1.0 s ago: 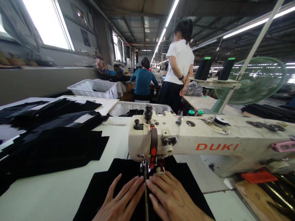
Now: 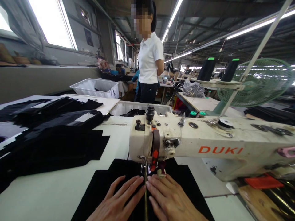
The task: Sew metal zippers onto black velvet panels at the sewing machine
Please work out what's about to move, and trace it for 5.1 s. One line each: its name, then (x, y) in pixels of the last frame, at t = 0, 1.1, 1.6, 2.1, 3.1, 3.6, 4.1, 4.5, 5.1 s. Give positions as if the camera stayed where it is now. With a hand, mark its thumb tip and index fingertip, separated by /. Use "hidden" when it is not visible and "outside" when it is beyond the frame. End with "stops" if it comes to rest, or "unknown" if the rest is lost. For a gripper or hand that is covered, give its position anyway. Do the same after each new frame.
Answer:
black velvet panel with metal zipper: (145, 200) (146, 196) (148, 211) outside outside (146, 207) (145, 187) (144, 175) (142, 166)
left hand: (134, 212)/(146, 188) (138, 207)/(149, 178) (139, 207)/(149, 179) outside outside unknown
right hand: (150, 197)/(144, 185) (152, 183)/(145, 176) (152, 184)/(144, 175) outside outside unknown

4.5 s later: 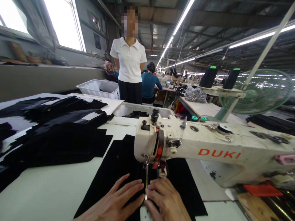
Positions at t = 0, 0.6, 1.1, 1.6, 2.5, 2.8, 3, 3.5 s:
black velvet panel with metal zipper: (145, 175) (144, 164) (142, 166) (144, 168) (145, 164) (145, 162) (145, 162) (142, 160)
left hand: (135, 210)/(148, 198) (135, 198)/(150, 182) (136, 196)/(150, 175) (138, 194)/(150, 180) (138, 184)/(148, 180) (137, 179)/(151, 174) (136, 183)/(150, 183) (133, 182)/(150, 177)
right hand: (147, 196)/(145, 197) (149, 178)/(146, 174) (150, 176)/(148, 171) (151, 166)/(148, 162) (149, 175)/(147, 173) (149, 176)/(147, 173) (149, 176)/(147, 173) (150, 175)/(146, 177)

